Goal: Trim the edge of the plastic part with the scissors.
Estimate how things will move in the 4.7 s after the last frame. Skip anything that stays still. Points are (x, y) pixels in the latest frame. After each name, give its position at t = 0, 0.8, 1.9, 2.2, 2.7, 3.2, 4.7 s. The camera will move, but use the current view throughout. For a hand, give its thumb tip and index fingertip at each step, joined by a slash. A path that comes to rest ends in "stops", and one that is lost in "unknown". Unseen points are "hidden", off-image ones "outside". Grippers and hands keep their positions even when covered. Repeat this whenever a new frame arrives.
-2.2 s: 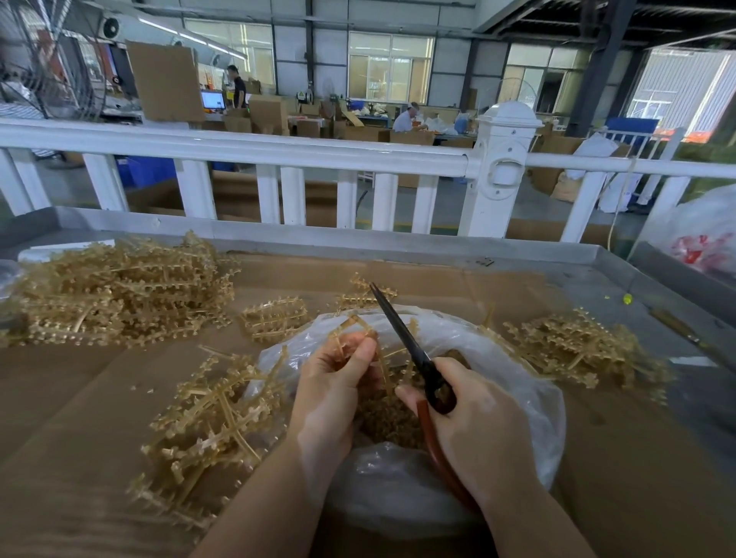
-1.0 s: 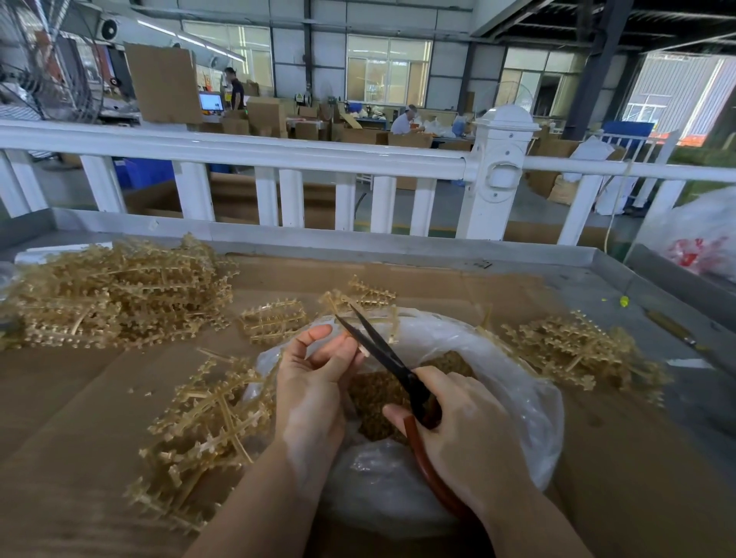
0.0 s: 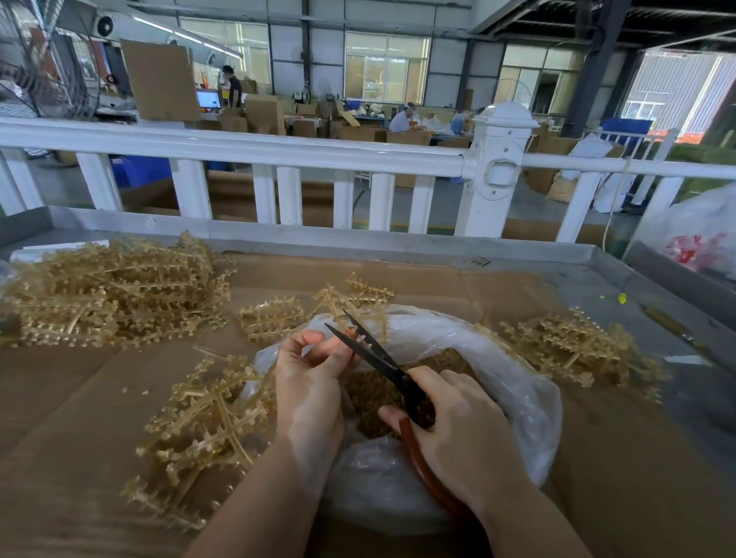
black scissors with red handles: (405, 383) (408, 381) (410, 380) (424, 373) (411, 379) stops
golden plastic sprig: (352, 318) (353, 320) (361, 330) (370, 350) (365, 350) (367, 351) (377, 357)
left hand: (341, 344)/(322, 333) (356, 344)/(335, 332) (334, 331)/(343, 331) (357, 337)/(359, 330) (347, 335)/(348, 333) (352, 335)/(357, 329) (372, 348)/(380, 351)
right hand: (381, 408)/(393, 383) (384, 401)/(408, 402) (386, 400)/(401, 388) (393, 385)/(414, 381) (388, 399)/(408, 380) (389, 396)/(408, 380) (389, 393)/(407, 389)

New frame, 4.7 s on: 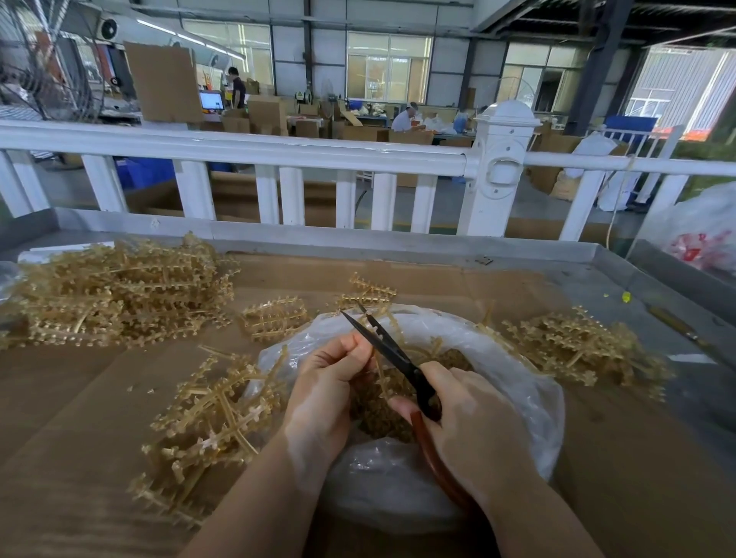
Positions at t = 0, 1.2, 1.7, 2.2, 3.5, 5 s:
golden plastic sprig: (379, 356) (385, 355) (381, 348) (370, 334) (376, 346) (375, 342)
left hand: (375, 347)/(383, 350) (376, 350)/(380, 357) (365, 337)/(369, 337) (348, 329)/(349, 328) (361, 343)/(341, 344) (362, 345)/(341, 347)

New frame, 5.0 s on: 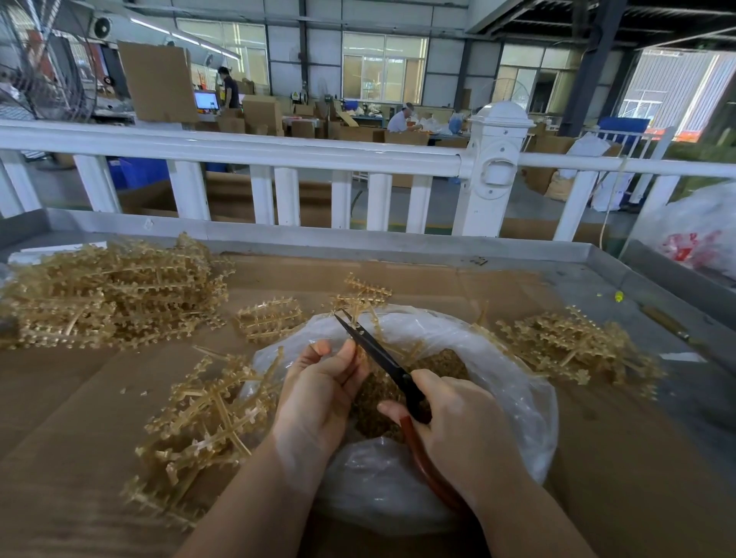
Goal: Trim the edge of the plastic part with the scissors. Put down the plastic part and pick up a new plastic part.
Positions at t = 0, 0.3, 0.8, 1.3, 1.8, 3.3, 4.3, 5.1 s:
black scissors with red handles: (404, 381) (405, 380) (442, 358) (439, 364) (432, 369) (433, 366) (436, 365) (442, 362)
golden plastic sprig: (370, 343) (372, 346) (375, 341) (369, 368) hidden hidden hidden hidden
golden plastic sprig with star-shaped pieces: (270, 320) (270, 320) (270, 320) (270, 320) (270, 320) (273, 313) (328, 288) (377, 344)
left hand: (357, 346)/(336, 348) (354, 347)/(334, 345) (349, 329)/(346, 320) (378, 359)/(360, 327) (359, 343)/(367, 343) (276, 335)/(286, 327) (301, 245)/(324, 249) (378, 347)/(369, 321)
right hand: (380, 402)/(404, 401) (381, 401)/(401, 386) (417, 365)/(431, 371) (411, 370)/(424, 370) (411, 377)/(428, 357) (406, 375)/(425, 358) (407, 375)/(428, 367) (424, 379)/(437, 356)

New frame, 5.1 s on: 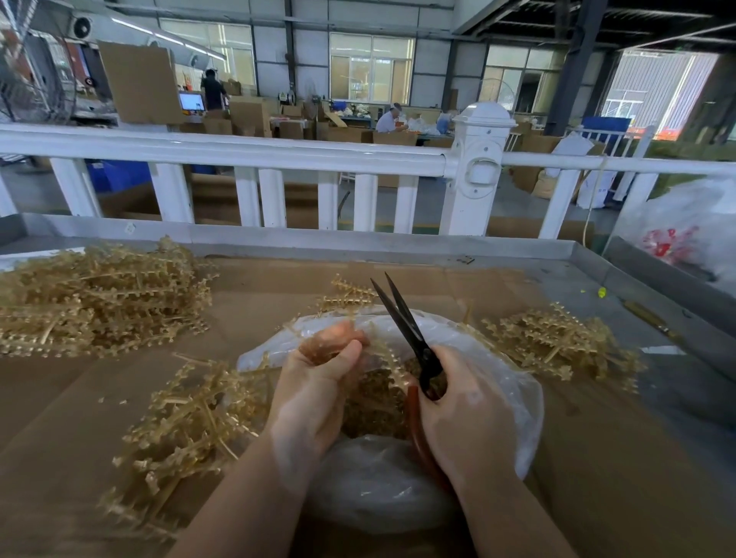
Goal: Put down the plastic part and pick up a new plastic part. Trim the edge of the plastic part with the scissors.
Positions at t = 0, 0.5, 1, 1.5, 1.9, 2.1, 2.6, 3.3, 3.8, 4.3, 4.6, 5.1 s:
black scissors with red handles: (428, 361) (429, 362) (425, 361) (410, 371) (402, 379) stops
golden plastic sprig with star-shaped pieces: (362, 345) (357, 342) (323, 334) (302, 325) (293, 324) (289, 324) (304, 322) (307, 327) (308, 340) (314, 340) (319, 344) (324, 348)
left hand: (363, 348)/(353, 322) (379, 355)/(366, 329) (359, 343)/(328, 328) (343, 331)/(306, 320) (334, 329)/(305, 320) (327, 328)/(298, 319) (343, 337)/(315, 320) (349, 339)/(322, 330) (347, 339)/(329, 343) (346, 334)/(338, 324) (349, 343)/(348, 336) (362, 356)/(357, 348)
right hand: (409, 379)/(422, 356) (401, 371)/(418, 357) (394, 378)/(412, 367) (381, 393)/(397, 374) (375, 402)/(390, 377) (375, 404)/(388, 377) (377, 398)/(388, 380) (372, 398)/(398, 399) (373, 398)/(393, 392) (369, 398)/(394, 399) (374, 395)/(392, 388) (382, 400)/(391, 380)

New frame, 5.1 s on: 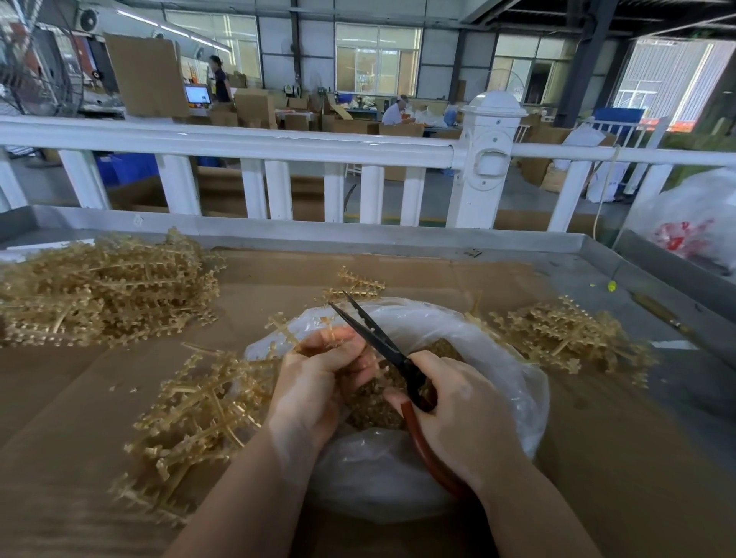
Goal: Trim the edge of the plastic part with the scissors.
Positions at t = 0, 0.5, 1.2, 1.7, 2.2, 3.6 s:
golden plastic sprig with star-shaped pieces: (331, 339) (334, 343) (338, 348) (345, 351) (344, 352) (339, 334)
left hand: (369, 348)/(363, 339) (371, 348)/(360, 343) (370, 355)/(360, 341) (369, 337)/(365, 339) (363, 337)/(359, 346) (331, 334)/(288, 304)
right hand: (389, 392)/(398, 372) (393, 384)/(401, 380) (382, 389)/(394, 377) (392, 383)/(398, 373) (385, 383)/(396, 380) (402, 389)/(415, 336)

